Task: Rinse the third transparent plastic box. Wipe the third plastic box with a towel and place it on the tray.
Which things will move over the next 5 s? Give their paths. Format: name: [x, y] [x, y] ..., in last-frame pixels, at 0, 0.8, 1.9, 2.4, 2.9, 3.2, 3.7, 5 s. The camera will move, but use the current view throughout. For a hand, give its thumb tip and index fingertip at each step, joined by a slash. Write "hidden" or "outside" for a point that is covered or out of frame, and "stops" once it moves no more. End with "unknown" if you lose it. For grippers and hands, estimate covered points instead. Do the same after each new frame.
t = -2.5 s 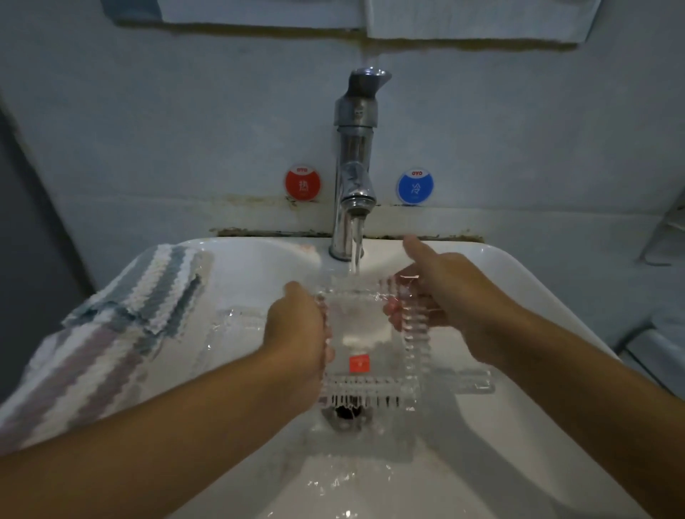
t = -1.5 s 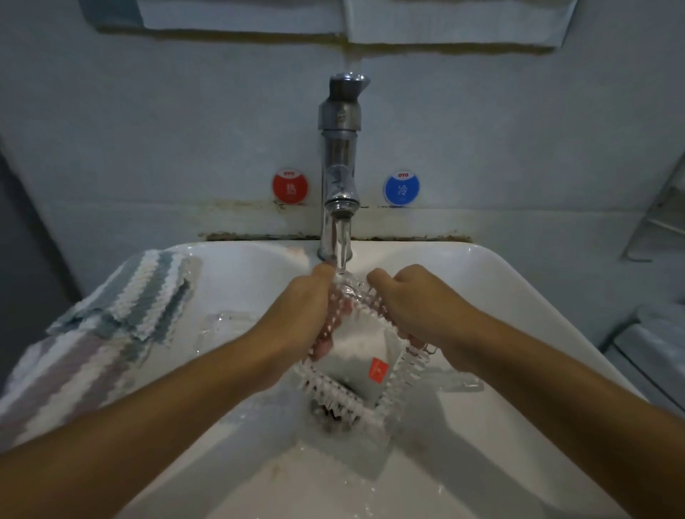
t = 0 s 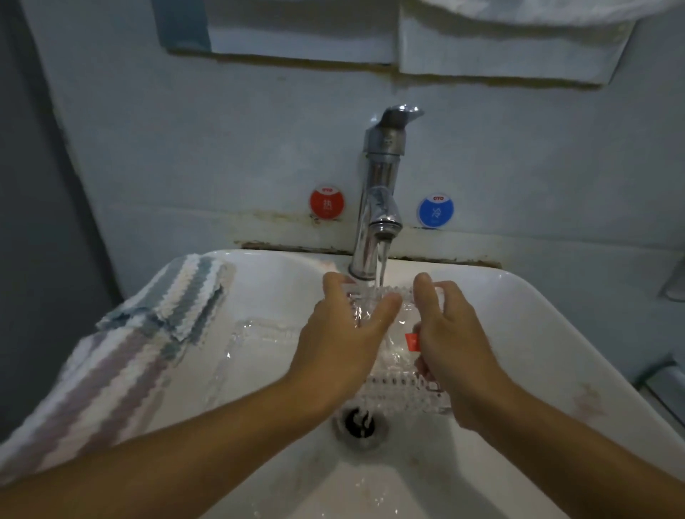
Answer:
ribbed transparent square box: [394, 348] [401, 330] [392, 346] [404, 321] [410, 320] [410, 340] [388, 361] [393, 338]
left hand: [400, 287]/[365, 275] [400, 285]/[364, 266] [342, 281]/[372, 314] [370, 312]/[421, 319] [380, 341]/[401, 337] [358, 349]/[376, 329] [358, 318]/[351, 305] [330, 207]/[342, 201]
right hand: [425, 270]/[413, 279] [420, 267]/[419, 271] [447, 272]/[403, 305] [474, 240]/[436, 293] [450, 260]/[407, 276] [433, 332]/[414, 320] [399, 332]/[398, 339] [413, 286]/[406, 286]

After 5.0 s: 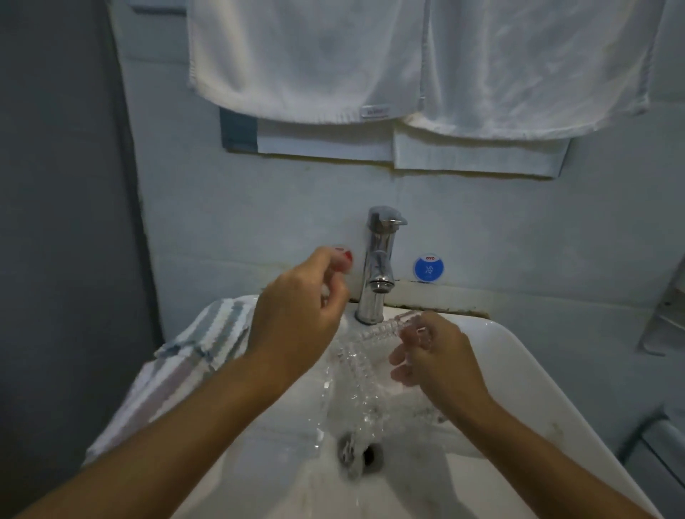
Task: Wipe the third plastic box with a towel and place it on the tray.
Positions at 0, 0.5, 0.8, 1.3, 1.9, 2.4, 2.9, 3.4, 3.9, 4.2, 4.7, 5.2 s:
ribbed transparent square box: [387, 375] [378, 367] [388, 392] [391, 406] [434, 398] [437, 406] [431, 398] [420, 395] [435, 358] [430, 361] [420, 361] [418, 393]
mauve and white striped towel: [155, 398] [155, 398] [155, 398] [153, 406] [367, 384] [381, 380] [387, 385] [387, 350] [402, 407] [400, 420] [402, 445] [376, 346]
left hand: [339, 271]/[348, 267] [293, 319]/[303, 331] [227, 316]/[231, 312] [148, 384]/[149, 397] [377, 347]/[397, 356] [383, 341]/[404, 348] [401, 363]/[409, 366] [376, 359]/[390, 327] [401, 370]/[410, 376] [396, 375]/[408, 392] [402, 358]/[401, 365] [402, 362]/[384, 328]
right hand: [405, 332]/[399, 331] [418, 339]/[394, 330] [422, 363]/[399, 356] [415, 395]/[393, 368] [465, 350]/[456, 357] [461, 363]/[454, 363] [460, 352]/[453, 354] [431, 404]/[428, 393] [465, 359]/[455, 361] [462, 369]/[453, 361] [438, 372]/[432, 374] [434, 369]/[439, 391]

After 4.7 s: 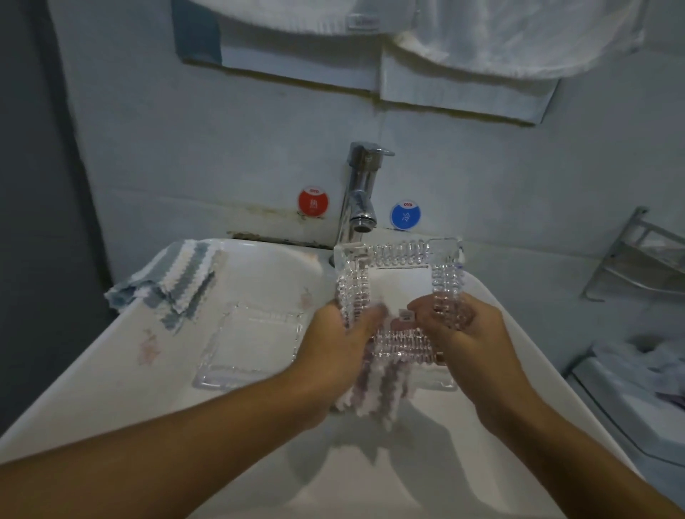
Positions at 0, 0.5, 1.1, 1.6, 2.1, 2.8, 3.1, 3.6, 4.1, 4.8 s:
ribbed transparent square box: [399, 300] [397, 329] [412, 309] [407, 307] [397, 302] [404, 312] [396, 329] [401, 330] [400, 336] [395, 335]
mauve and white striped towel: [377, 380] [356, 289] [374, 377] [388, 407] [349, 331] [352, 339] [384, 325] [383, 370] [396, 390] [364, 333]
left hand: [382, 296]/[379, 305] [383, 299]/[365, 268] [376, 323]/[383, 340] [411, 338]/[394, 355] [355, 297]/[353, 299] [361, 282]/[371, 301] [343, 256]/[394, 279] [352, 263]/[387, 306] [358, 268]/[414, 322] [348, 277]/[367, 311]
right hand: [417, 310]/[412, 311] [413, 306]/[417, 327] [449, 286]/[444, 310] [446, 282]/[432, 303] [417, 307]/[435, 281] [438, 294]/[428, 309] [421, 298]/[403, 325] [424, 303]/[406, 321] [424, 310]/[407, 327] [422, 313]/[400, 342]

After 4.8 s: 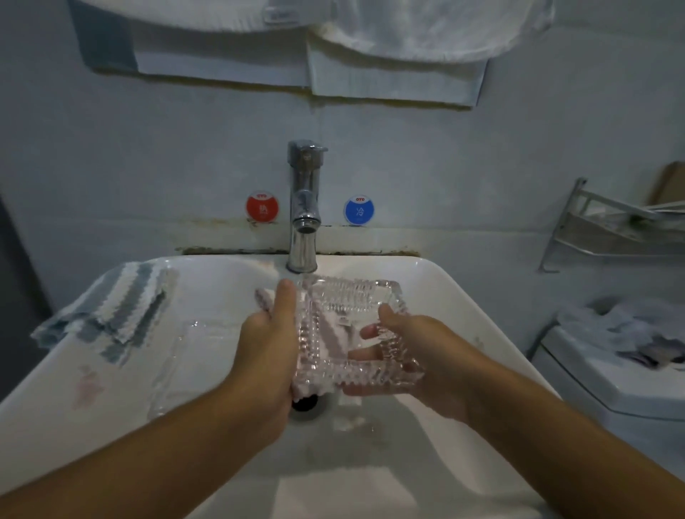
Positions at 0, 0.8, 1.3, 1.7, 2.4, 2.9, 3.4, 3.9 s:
ribbed transparent square box: [353, 334] [377, 332] [385, 338] [388, 332] [386, 328] [382, 335] [390, 329] [394, 329]
mauve and white striped towel: [316, 337] [291, 276] [371, 301] [379, 350] [374, 335] [379, 339] [382, 352] [365, 329]
left hand: [296, 281]/[324, 313] [297, 269]/[322, 294] [400, 319]/[414, 281] [390, 380]/[389, 386] [397, 389]/[412, 358] [409, 388]/[429, 351] [409, 389]/[402, 399] [386, 376]/[386, 360]
right hand: [378, 308]/[360, 340] [445, 265]/[351, 308] [435, 274]/[351, 315] [453, 268]/[369, 299] [446, 260]/[353, 312] [427, 268]/[339, 319] [449, 265]/[363, 299] [454, 265]/[364, 301]

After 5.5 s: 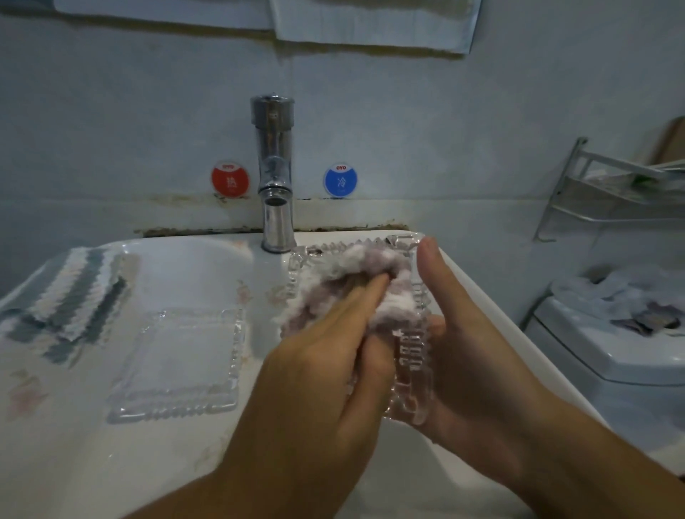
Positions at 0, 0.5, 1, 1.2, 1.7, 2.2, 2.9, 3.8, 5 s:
ribbed transparent square box: [359, 326] [373, 321] hidden hidden hidden hidden outside outside outside
mauve and white striped towel: [351, 291] [398, 306] hidden hidden hidden outside stops
left hand: [384, 323]/[389, 256] [409, 334]/[440, 305] unknown
right hand: [424, 243]/[328, 283] [431, 252]/[347, 301] unknown

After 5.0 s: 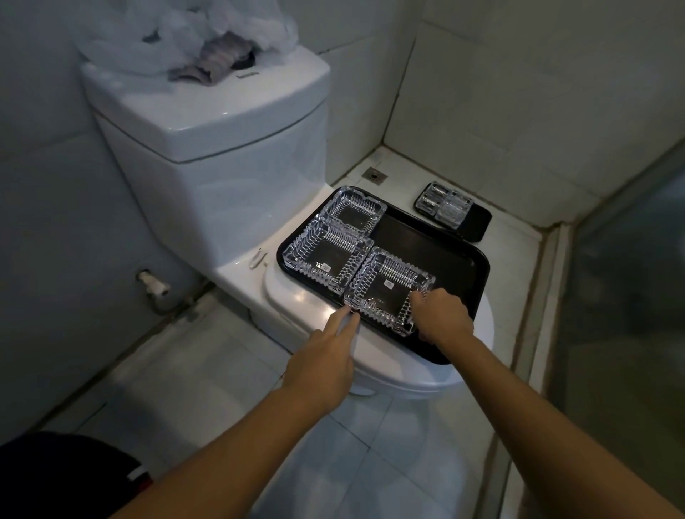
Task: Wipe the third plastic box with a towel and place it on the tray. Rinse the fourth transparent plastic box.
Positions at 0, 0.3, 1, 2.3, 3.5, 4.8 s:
left hand: [344, 349]/[358, 307] [333, 327]/[344, 297] unknown
right hand: [414, 290]/[421, 317] [431, 273]/[433, 306] unknown

